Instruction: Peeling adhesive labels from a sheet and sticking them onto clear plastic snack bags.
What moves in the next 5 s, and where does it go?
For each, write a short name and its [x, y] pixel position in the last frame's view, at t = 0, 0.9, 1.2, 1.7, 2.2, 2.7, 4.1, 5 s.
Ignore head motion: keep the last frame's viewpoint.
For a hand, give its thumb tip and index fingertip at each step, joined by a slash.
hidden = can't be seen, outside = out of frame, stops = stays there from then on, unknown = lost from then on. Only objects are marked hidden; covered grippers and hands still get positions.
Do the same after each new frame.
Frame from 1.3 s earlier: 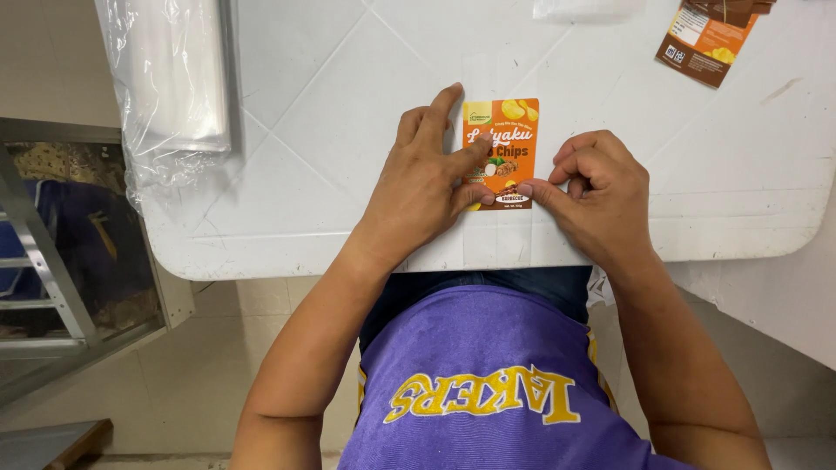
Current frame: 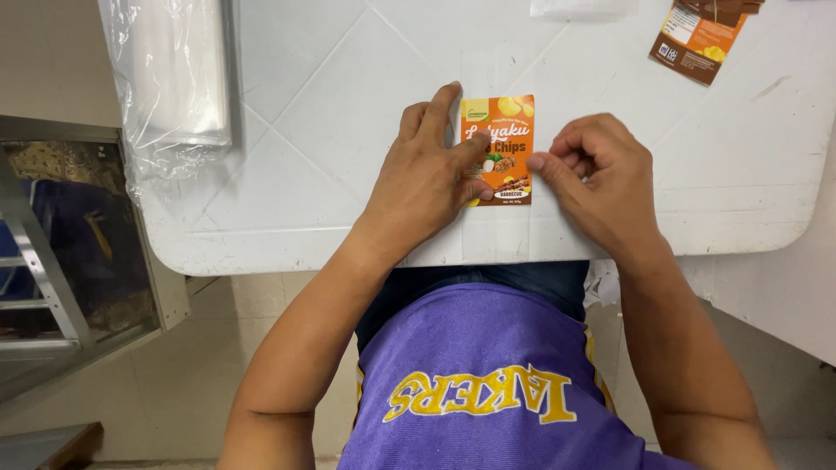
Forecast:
orange taro chips label: [498, 151] [498, 151] [511, 144] [505, 146] [512, 132] [501, 153] [573, 41] outside
clear plastic snack bag: [498, 157] [498, 157] [498, 157] [498, 157] [498, 157] [498, 157] [512, 42] outside
white label backing paper: hidden hidden [496, 163] [495, 158] [494, 153] [504, 319] hidden hidden
left hand: [488, 191]/[485, 141] [442, 172]/[457, 95] [477, 142]/[452, 61] [485, 159]/[443, 79] [482, 129]/[445, 62] [474, 315]/[471, 274] [536, 63]/[575, 15] outside
right hand: [531, 155]/[552, 160] [514, 106]/[505, 94] [516, 107]/[506, 96] [514, 111]/[507, 96] [511, 117]/[506, 101] [473, 205]/[507, 96] [678, 207]/[676, 198] [682, 196]/[681, 180]

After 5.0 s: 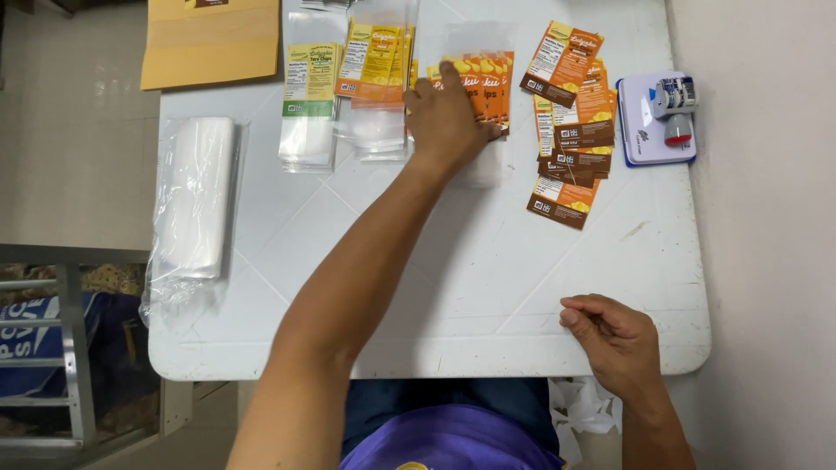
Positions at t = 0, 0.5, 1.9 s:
stack of orange-labeled clear bags: [470, 107] [492, 96] [411, 270]
left hand: [501, 125]/[441, 62] [502, 120]/[449, 26] [400, 277]/[403, 272]
right hand: [565, 318]/[564, 304] [568, 317]/[565, 305] [521, 286]/[557, 243]

